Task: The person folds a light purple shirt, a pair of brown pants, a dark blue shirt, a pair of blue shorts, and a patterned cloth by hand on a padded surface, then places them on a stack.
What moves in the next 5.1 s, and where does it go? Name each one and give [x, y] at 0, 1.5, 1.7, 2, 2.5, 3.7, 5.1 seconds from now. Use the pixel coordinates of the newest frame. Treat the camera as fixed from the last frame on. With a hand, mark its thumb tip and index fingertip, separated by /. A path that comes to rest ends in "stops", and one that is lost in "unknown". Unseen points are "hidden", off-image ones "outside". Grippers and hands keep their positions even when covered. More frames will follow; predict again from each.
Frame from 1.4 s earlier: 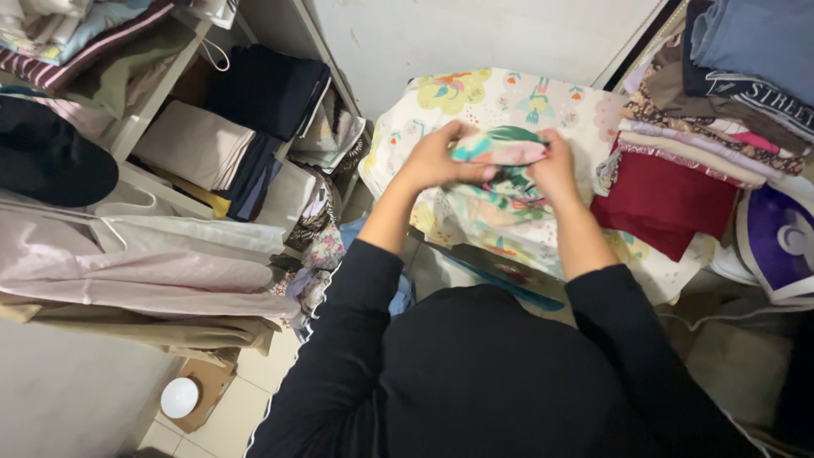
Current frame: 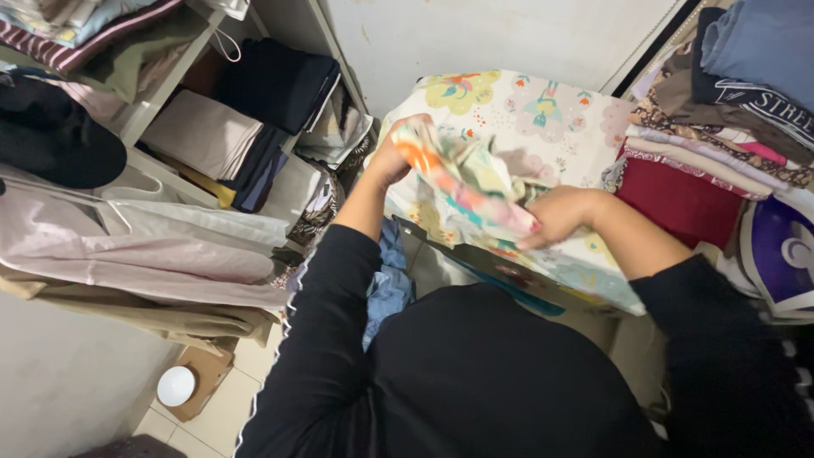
colorful leaf-patterned shirt: [471, 188] [447, 144] [482, 133] [490, 165] [497, 156] [481, 133] [498, 88]
left hand: [430, 144]/[428, 140] [379, 52]/[367, 45] unknown
right hand: [518, 249]/[512, 230] [533, 168]/[536, 152] [549, 149]/[558, 141] [557, 198]/[569, 195] [601, 163]/[613, 153] [497, 213]/[491, 193] [645, 59]/[644, 36]

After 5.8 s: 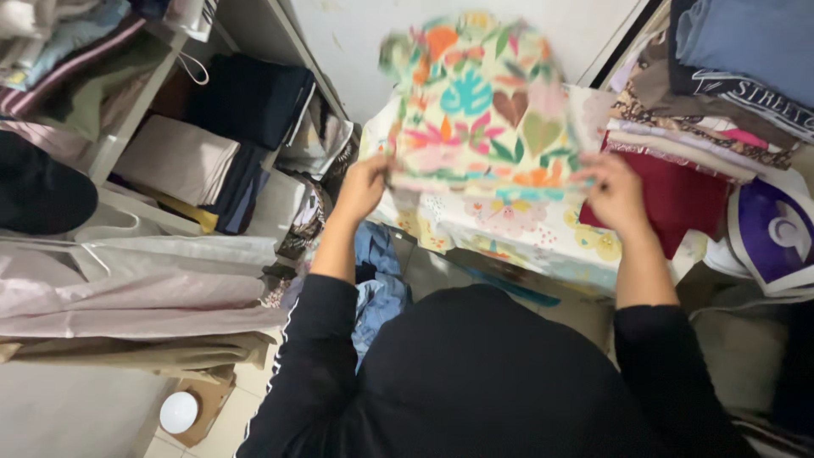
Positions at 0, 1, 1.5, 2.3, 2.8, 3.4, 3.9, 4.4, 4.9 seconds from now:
colorful leaf-patterned shirt: [481, 112] [475, 176] [462, 179] [473, 150] [465, 158] [468, 170] [476, 128] [479, 195] [486, 104]
left hand: [374, 177]/[395, 164] [373, 125]/[373, 131] [342, 117]/[343, 126] [379, 124]/[361, 97] [395, 175]/[387, 180] [384, 149]/[385, 157] [347, 94]/[347, 74] [365, 132]/[376, 125] [391, 144]/[386, 115]
right hand: [592, 186]/[577, 172] [555, 122]/[555, 117] [565, 126]/[580, 126] [570, 124]/[582, 107] [535, 195]/[551, 195] [528, 164]/[541, 166] [582, 109]/[581, 94] [585, 134]/[572, 128] [596, 110]/[590, 88]

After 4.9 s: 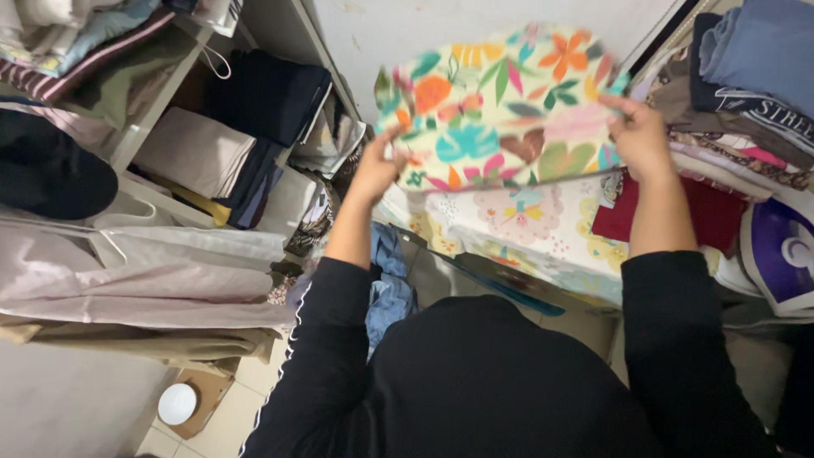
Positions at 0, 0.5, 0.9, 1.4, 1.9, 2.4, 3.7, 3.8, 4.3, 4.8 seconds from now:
colorful leaf-patterned shirt: [502, 117] [516, 167] [525, 171] [525, 153] [556, 28] [486, 157] [491, 170] stops
left hand: [407, 153]/[402, 125] [469, 202]/[476, 167] [477, 180]/[474, 166] [420, 93]/[429, 81] [405, 1]/outside [395, 218]/[408, 207] [403, 181]/[395, 181] [402, 187]/[389, 192] [389, 198]/[379, 185] [420, 119]/[410, 117]
right hand: [610, 127]/[605, 105] [474, 227]/[476, 202] [534, 168]/[529, 161] [614, 145]/[625, 130] [716, 50]/[721, 36] [574, 232]/[563, 225] [577, 210]/[592, 203] [566, 209]/[584, 197] [547, 178]/[560, 154] [573, 125]/[585, 122]

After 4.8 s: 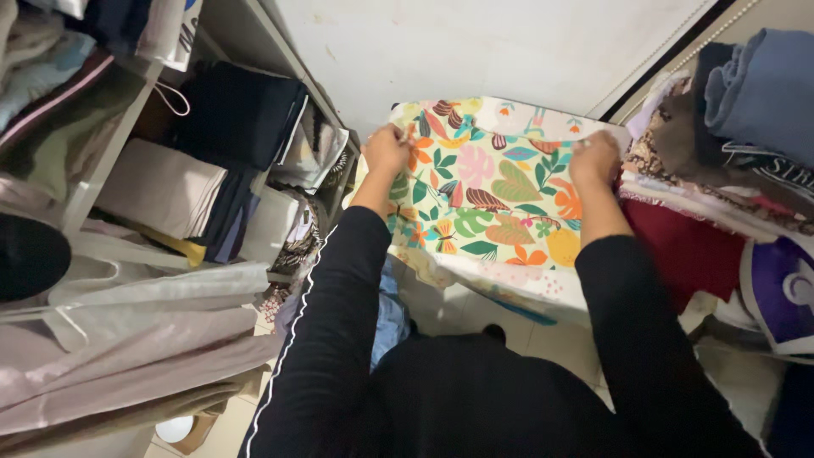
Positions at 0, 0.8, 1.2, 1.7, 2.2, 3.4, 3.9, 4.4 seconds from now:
colorful leaf-patterned shirt: [486, 188] [482, 184] [476, 176] [486, 179] [487, 204] [482, 222] [486, 219] [480, 214]
left hand: [409, 141]/[399, 138] [413, 137]/[402, 124] [388, 120]/[381, 115] [431, 114]/[417, 102] [409, 201]/[415, 190] [451, 209]/[444, 181] [498, 207]/[488, 180] [520, 223]/[508, 187]
right hand: [575, 147]/[588, 143] [547, 155]/[563, 132] [549, 159]/[565, 133] [544, 153]/[548, 131] [581, 212]/[571, 198] [498, 218]/[503, 191] [558, 220]/[597, 204] [559, 210]/[585, 208]

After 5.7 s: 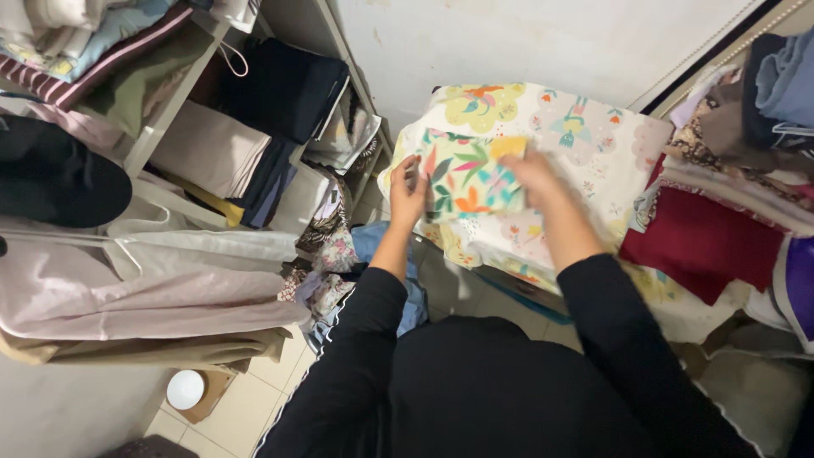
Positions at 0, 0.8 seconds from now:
colorful leaf-patterned shirt: [473, 176] [542, 177]
left hand: [425, 175]/[413, 157] [489, 189]/[475, 188]
right hand: [505, 158]/[515, 147] [506, 210]/[517, 189]

